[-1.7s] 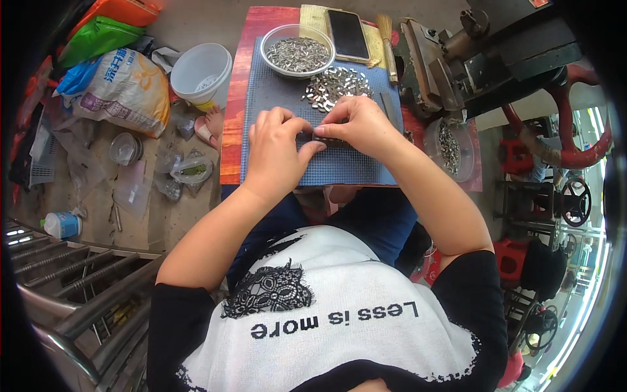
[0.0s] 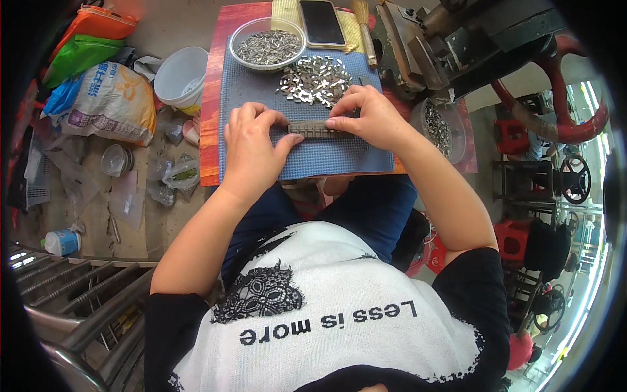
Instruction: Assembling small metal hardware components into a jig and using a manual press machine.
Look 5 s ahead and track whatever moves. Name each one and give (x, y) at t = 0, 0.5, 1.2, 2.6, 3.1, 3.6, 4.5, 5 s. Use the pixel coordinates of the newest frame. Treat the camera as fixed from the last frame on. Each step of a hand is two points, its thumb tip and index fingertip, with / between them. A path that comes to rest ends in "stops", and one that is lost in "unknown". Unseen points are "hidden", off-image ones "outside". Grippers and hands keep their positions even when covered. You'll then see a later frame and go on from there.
flat gray metal strip: (364, 81) (364, 81) (364, 81) (364, 81) (364, 81) (364, 81) (368, 100) (312, 125)
left hand: (296, 139)/(282, 126) (295, 140)/(281, 127) (294, 139)/(280, 127) (295, 137)/(284, 124) (300, 135)/(288, 123) (291, 128)/(280, 119) (288, 135)/(278, 124) (284, 126)/(282, 123)
right hand: (329, 126)/(334, 118) (320, 127)/(327, 118) (349, 127)/(352, 123) unknown

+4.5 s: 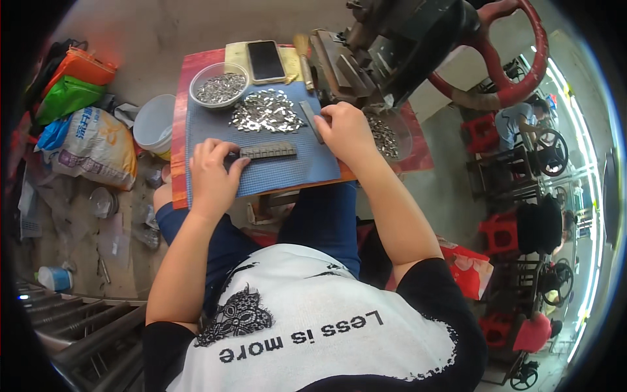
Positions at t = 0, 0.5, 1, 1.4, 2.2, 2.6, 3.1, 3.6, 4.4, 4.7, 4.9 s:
slotted metal jig bar: (267, 151) (252, 149) (249, 152) (281, 134) (359, 67) (359, 66) (357, 62) (352, 54) (355, 67) (357, 69) (378, 71)
flat gray metal strip: (312, 121) (260, 147) (254, 151) (276, 140) (359, 71) (359, 71) (358, 66) (357, 68) (357, 71) (358, 72) (371, 66)
red press handwheel: (488, 51) (488, 51) (488, 51) (488, 51) (488, 51) (488, 51) (496, 58) (498, 60) (492, 59) (494, 67) (494, 67)
left hand: (244, 160)/(235, 152) (238, 152)/(237, 150) (245, 155)/(238, 151) (258, 149)/(252, 133) (367, 105)/(336, 47) (365, 104)/(332, 42) (365, 97)/(329, 35) (363, 81)/(332, 25) (362, 107)/(325, 40) (362, 108)/(329, 39) (371, 111)/(358, 30)
right hand: (315, 119)/(323, 114) (282, 153)/(276, 141) (275, 161)/(270, 147) (298, 150)/(296, 137) (371, 70)/(375, 78) (376, 69)/(382, 72) (509, 88)/(530, 95) (517, 83)/(524, 86) (497, 94)/(518, 107) (371, 81)/(372, 73) (383, 80)/(382, 70)

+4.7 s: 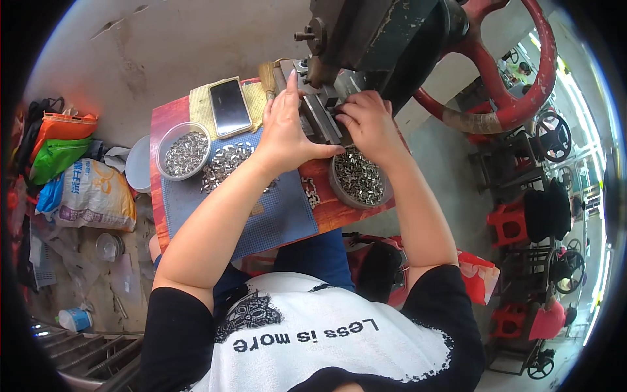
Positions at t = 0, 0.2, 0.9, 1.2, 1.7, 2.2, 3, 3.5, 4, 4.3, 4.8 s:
slotted metal jig bar: (316, 121) (339, 123) (381, 151) (295, 188) (220, 228) (215, 230) stops
flat gray metal strip: (322, 117) (331, 117) (278, 149) (255, 165) stops
left hand: (335, 151)/(289, 74) (345, 156)/(313, 66) (292, 190)/(275, 135) (252, 163)/(241, 141) (230, 225)/(225, 213) (230, 191)/(230, 184) (225, 194)/(221, 189) (220, 201)/(218, 197) (220, 200)/(216, 194) (219, 215)/(217, 208) (220, 222)/(217, 215)
right hand: (344, 116)/(344, 105) (355, 116)/(354, 102) (384, 138)/(370, 146) (300, 194)/(298, 173) (258, 180)/(259, 174) (255, 180)/(256, 173) (259, 189)/(257, 181) (266, 211)/(265, 205) (249, 193)/(248, 187) (259, 213)/(256, 207) (248, 191)/(252, 186)

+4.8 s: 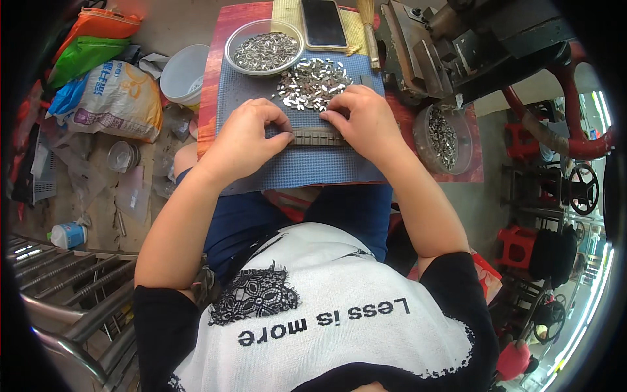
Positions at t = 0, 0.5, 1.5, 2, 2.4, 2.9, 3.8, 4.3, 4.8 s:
left hand: (285, 139)/(282, 130) (288, 113)/(287, 105) (295, 137)/(294, 131) (306, 109)/(306, 102) (303, 125)/(300, 117) (293, 145)/(292, 128) (271, 58)/(272, 48) (273, 52)/(275, 41) (268, 43)/(274, 34)
right hand: (327, 114)/(333, 111) (338, 113)/(338, 107) (330, 115)/(331, 110) (324, 116)/(327, 111) (324, 133)/(325, 125) (343, 140)/(342, 122) (339, 112)/(343, 105) (266, 40)/(273, 44) (263, 30)/(277, 40)

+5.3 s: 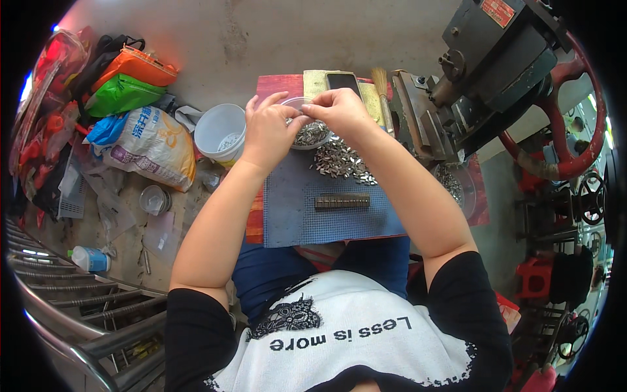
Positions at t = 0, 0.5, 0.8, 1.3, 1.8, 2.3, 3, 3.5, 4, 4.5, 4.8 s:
slotted metal jig bar: (342, 202) (342, 202) (342, 202) (327, 201) (328, 200) (333, 200) (338, 199) stops
left hand: (308, 121)/(297, 114) (302, 123)/(296, 117) (312, 167)/(303, 158) (321, 207)/(311, 195) (322, 207)/(310, 197) (322, 207)/(311, 197) (320, 207)/(311, 197) (340, 214)/(342, 205) (345, 218)/(348, 211) (299, 132)/(296, 127) (304, 143)/(307, 136)
right hand: (300, 108)/(305, 111) (301, 114)/(306, 114) (312, 132)/(319, 132) (317, 195)/(324, 189) (333, 197)/(336, 188) (339, 195)/(343, 187) (351, 195)/(355, 188) (359, 195)/(360, 189) (367, 199)/(367, 192) (367, 190)/(368, 186) (318, 138)/(324, 125)

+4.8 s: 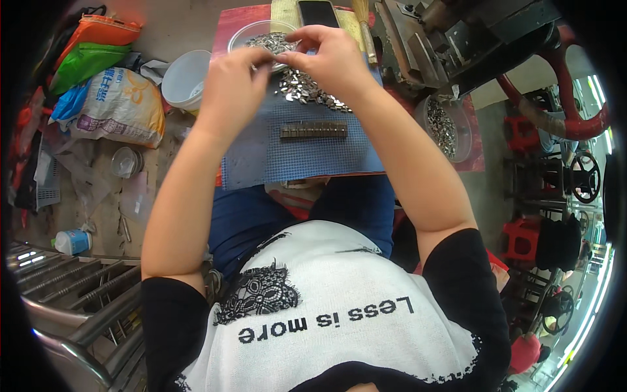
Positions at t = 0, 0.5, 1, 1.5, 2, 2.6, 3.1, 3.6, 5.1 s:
flat gray metal strip: hidden (367, 95) (365, 86) (364, 89) (364, 89) (364, 88) (363, 88) hidden (341, 107)
left hand: (265, 67)/(269, 60) (292, 119)/(301, 116) (254, 48)/(255, 43) (278, 95)/(281, 90) (275, 96)/(278, 95) (280, 88)/(281, 85) (278, 94)/(281, 89) (280, 90)/(282, 90) (270, 99)/(260, 98)
right hand: (281, 60)/(290, 47) (365, 91)/(364, 86) (363, 99)/(375, 97) (368, 106)/(376, 96) (367, 106)/(376, 95) unknown

